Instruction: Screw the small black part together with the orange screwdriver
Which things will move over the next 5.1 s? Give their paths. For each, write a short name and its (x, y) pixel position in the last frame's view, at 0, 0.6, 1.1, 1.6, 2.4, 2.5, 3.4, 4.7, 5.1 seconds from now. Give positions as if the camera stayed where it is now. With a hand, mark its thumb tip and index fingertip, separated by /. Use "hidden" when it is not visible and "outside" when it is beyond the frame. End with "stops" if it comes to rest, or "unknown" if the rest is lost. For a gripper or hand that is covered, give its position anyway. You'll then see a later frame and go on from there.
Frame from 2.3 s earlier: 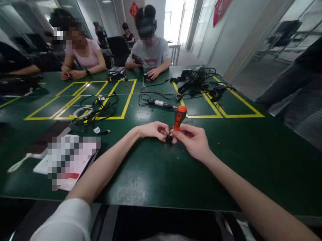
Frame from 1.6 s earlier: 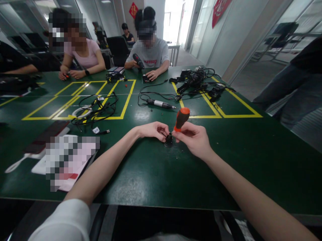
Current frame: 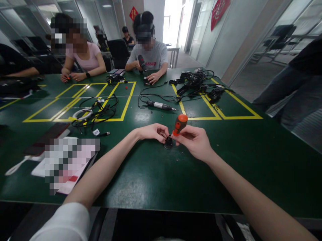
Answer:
orange and black screwdriver: (178, 127) (181, 125) (184, 124) (181, 121) (180, 126) (181, 125) (181, 121) (184, 121) (179, 121)
left hand: (164, 146)/(168, 138) (165, 146)/(168, 138) (166, 144)/(168, 138) (168, 140)/(168, 138) stops
right hand: (169, 138)/(173, 139) (169, 137)/(174, 137) (171, 135)/(174, 136) (171, 135)/(174, 136) (169, 139)/(174, 137) (170, 138)/(174, 135) (173, 132)/(174, 138) (171, 135)/(176, 133) (174, 134)/(173, 134)

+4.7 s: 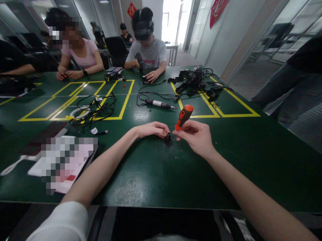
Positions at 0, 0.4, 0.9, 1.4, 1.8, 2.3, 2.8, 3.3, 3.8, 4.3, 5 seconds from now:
left hand: (166, 138)/(171, 136) (167, 137)/(168, 137) (166, 138)/(170, 136) (166, 138)/(171, 136) (166, 138)/(169, 136) (167, 138)/(168, 137) (166, 138)/(170, 137) (164, 143)/(170, 136) (164, 147)/(170, 137) stops

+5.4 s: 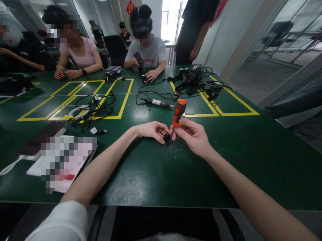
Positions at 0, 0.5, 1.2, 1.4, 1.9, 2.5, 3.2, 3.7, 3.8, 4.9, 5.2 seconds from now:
orange and black screwdriver: (178, 116) (179, 117) (181, 118) (182, 119) (182, 119) (183, 118) (180, 125) (177, 118) (178, 118) stops
right hand: (171, 130)/(171, 129) (172, 129)/(173, 132) (172, 131)/(172, 129) (168, 132)/(174, 131) (169, 132)/(174, 130) (170, 133)/(175, 129) (168, 139)/(174, 130) (173, 130)/(172, 132) (172, 132)/(172, 130) (173, 129)/(173, 130) (169, 133)/(173, 132)

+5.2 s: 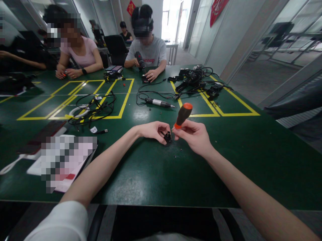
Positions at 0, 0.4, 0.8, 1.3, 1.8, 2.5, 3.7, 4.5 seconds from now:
orange and black screwdriver: (181, 118) (181, 117) (179, 119) (181, 120) (182, 121) (182, 115) (176, 118) (174, 119)
left hand: (166, 146)/(169, 136) (166, 147)/(169, 137) (165, 146)/(167, 135) (165, 146)/(169, 136) (165, 146)/(169, 137) (164, 144)/(166, 134) (171, 97)/(182, 99) (189, 115)/(185, 104)
right hand: (169, 133)/(173, 132) (170, 131)/(174, 129) (170, 131)/(172, 132) (170, 134)/(174, 130) (169, 135)/(175, 131) (174, 127)/(176, 125) (172, 127)/(169, 130) (171, 141)/(162, 131)

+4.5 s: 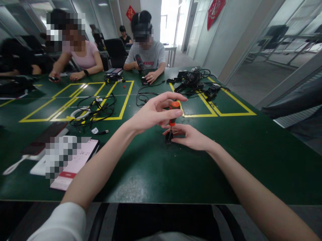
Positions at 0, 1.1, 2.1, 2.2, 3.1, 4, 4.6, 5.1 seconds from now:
orange and black screwdriver: (173, 118) (172, 114) (168, 114) (168, 114) (169, 113) stops
left hand: (187, 115)/(184, 104) (179, 98)/(173, 106) (180, 102)/(176, 104) (181, 102)/(174, 107) (174, 93)/(172, 105) (180, 99)/(177, 111) (182, 99)/(179, 113) (183, 102)/(179, 111)
right hand: (171, 141)/(162, 131) (168, 142)/(164, 137) stops

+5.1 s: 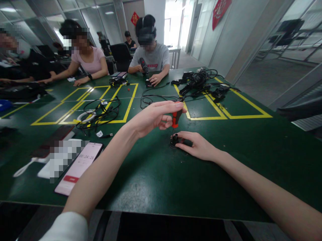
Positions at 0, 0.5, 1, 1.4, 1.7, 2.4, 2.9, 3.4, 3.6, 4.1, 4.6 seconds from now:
left hand: (190, 105)/(185, 114) (190, 108)/(184, 112) (188, 103)/(184, 110) (181, 96)/(182, 113) (188, 104)/(183, 114) (186, 98)/(181, 116) (189, 104)/(182, 108) (177, 115)/(188, 106) (178, 116)/(189, 107) (180, 119)/(195, 109) (180, 121)/(196, 111)

